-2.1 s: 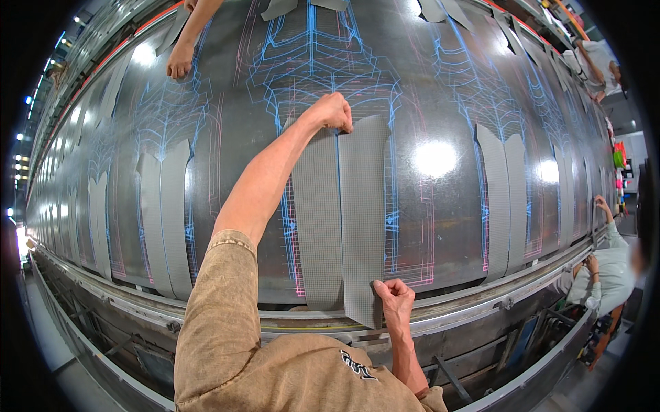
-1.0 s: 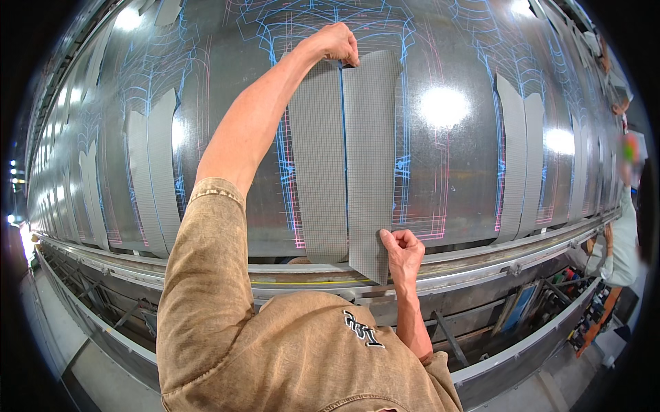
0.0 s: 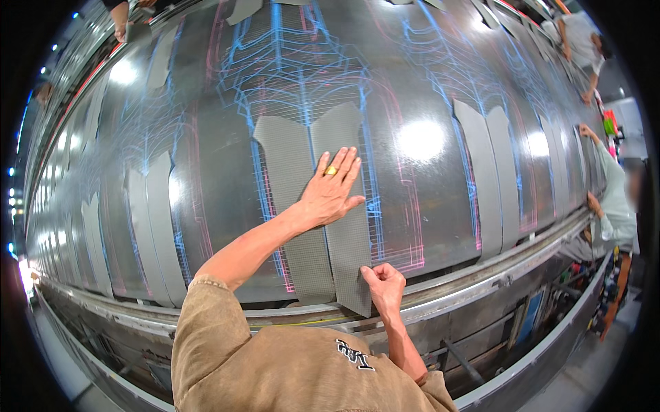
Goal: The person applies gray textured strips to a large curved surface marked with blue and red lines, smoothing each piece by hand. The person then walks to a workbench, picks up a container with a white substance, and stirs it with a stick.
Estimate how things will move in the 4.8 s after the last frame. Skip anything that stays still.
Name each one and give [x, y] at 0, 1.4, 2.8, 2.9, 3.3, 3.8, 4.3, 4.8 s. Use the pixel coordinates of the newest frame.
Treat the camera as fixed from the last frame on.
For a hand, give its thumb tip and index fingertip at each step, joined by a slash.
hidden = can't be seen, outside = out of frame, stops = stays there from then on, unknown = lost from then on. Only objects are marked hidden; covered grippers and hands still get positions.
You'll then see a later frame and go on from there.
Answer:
left hand: [360, 196]/[356, 160] [353, 163]/[334, 129] [364, 137]/[355, 107] [365, 133]/[356, 105] [364, 253]/[359, 216] [360, 263]/[368, 237] [358, 262]/[376, 242] [328, 273]/[343, 237]
right hand: [365, 267]/[370, 276] [362, 286]/[376, 282] [360, 287]/[379, 287] [361, 286]/[380, 287] [363, 275]/[378, 276] [376, 266]/[385, 266] [387, 291]/[391, 292] [376, 348]/[379, 347]

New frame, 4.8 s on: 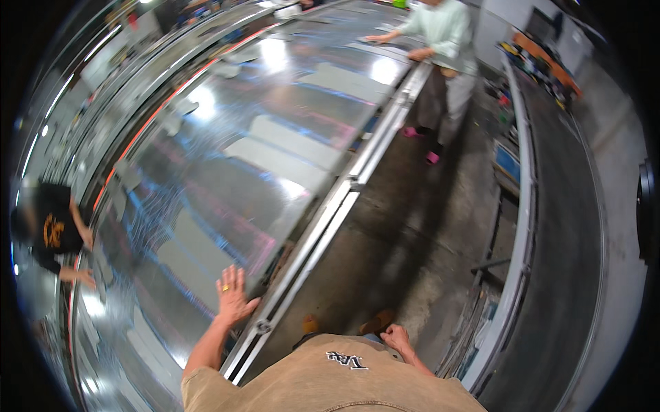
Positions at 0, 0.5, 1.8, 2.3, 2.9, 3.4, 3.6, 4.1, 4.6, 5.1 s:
left hand: [258, 302]/[240, 270] [355, 246]/[362, 228] [431, 166]/[424, 168] [487, 143]/[480, 143] [456, 107]/[450, 109] [454, 100]/[448, 104] [450, 84]/[445, 87] [446, 70]/[444, 73] [453, 57]/[451, 58] [482, 8]/[485, 10]
right hand: [381, 335]/[386, 332] [422, 313]/[424, 316] [543, 160]/[548, 165] [544, 168]/[549, 178] [539, 112]/[541, 115] [498, 89]/[498, 91] [495, 90]/[496, 93] [481, 57]/[480, 59] [478, 44]/[478, 46] [480, 62]/[481, 65]

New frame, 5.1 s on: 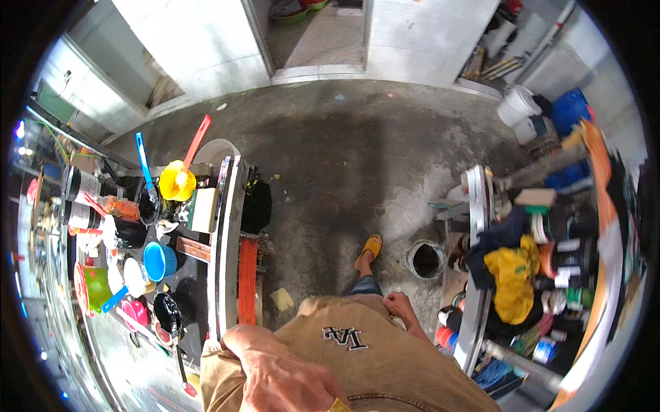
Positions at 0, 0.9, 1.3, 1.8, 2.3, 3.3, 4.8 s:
left hand: outside outside [216, 32]/[223, 36] [193, 66]/[197, 66] [139, 83]/[143, 87] [111, 154]/[115, 155] [88, 169]/[91, 169]
right hand: [381, 300]/[386, 299] [386, 152]/[388, 156] [332, 86]/[337, 86] [247, 66]/[249, 66] [216, 88]/[220, 88] [152, 102]/[154, 102] [94, 142]/[94, 142]

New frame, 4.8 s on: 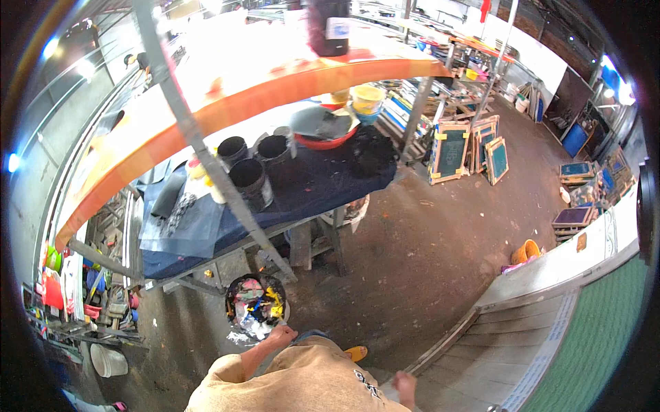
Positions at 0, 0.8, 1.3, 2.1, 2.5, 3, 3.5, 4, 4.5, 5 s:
left hand: [298, 333]/[293, 335] [391, 239]/[385, 242] [406, 225]/[402, 231] [441, 173]/[437, 176] [473, 161]/[469, 164] [489, 174]/[485, 177] [509, 148]/[506, 151] [515, 156]/[513, 158] [514, 146]/[513, 148] [504, 114]/[502, 117]
right hand: [399, 373]/[397, 374] [427, 312]/[426, 317] [459, 275]/[458, 279] [494, 237]/[493, 242] [505, 225]/[503, 228] [536, 210]/[535, 213] [534, 196]/[533, 198] [548, 175]/[547, 177] [541, 148]/[541, 151] [526, 141]/[527, 144]

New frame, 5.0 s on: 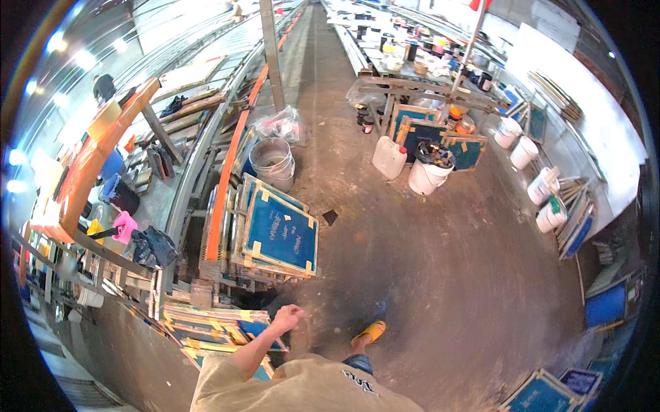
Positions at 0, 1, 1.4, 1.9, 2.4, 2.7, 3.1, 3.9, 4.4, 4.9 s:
left hand: [302, 313]/[300, 313] [342, 180]/[336, 181] [372, 126]/[364, 120] [393, 80]/[381, 69] stops
right hand: [379, 383]/[376, 387] [419, 181]/[421, 181] [412, 103]/[414, 98] [401, 75]/[402, 68] [400, 67]/[402, 66] [399, 61]/[398, 58] [404, 63]/[405, 63] [406, 65]/[406, 64] [400, 64]/[399, 63] [400, 65]/[401, 64]

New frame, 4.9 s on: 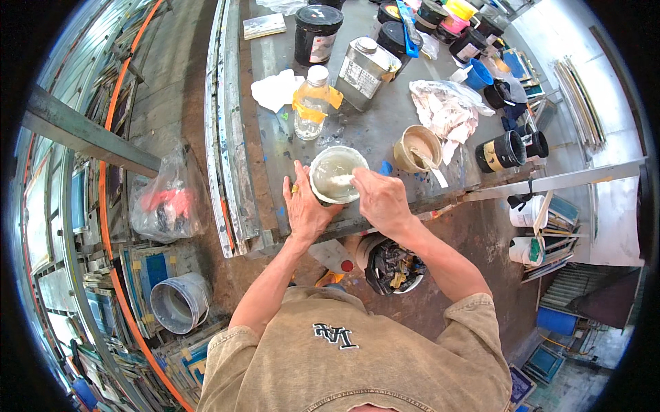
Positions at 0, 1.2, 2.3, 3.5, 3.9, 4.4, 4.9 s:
white stirring stick: [345, 180] [355, 184] [361, 174] [359, 182] [365, 182] [359, 171] [365, 173]
right hand: [357, 182]/[360, 182] [369, 182]/[369, 180] [384, 171]/[379, 172] [375, 176]/[373, 178] [380, 175]/[382, 174] [373, 170]/[374, 165] [380, 173]/[382, 173]

